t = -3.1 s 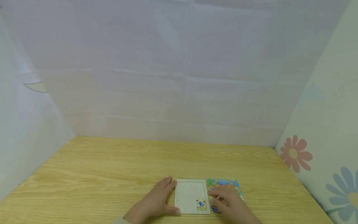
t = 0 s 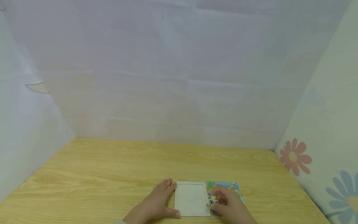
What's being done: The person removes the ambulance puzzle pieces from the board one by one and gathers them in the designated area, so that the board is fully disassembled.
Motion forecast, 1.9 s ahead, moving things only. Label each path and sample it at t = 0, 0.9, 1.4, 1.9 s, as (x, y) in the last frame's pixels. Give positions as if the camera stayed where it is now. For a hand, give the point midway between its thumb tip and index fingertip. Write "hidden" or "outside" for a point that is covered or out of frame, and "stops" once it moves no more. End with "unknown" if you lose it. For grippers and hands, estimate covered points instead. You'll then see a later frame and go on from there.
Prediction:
yellow puzzle piece with blue wheel: (213, 202) (232, 202) (245, 209) (244, 211)
right hand: (206, 200) (226, 198) (238, 203) (237, 205)

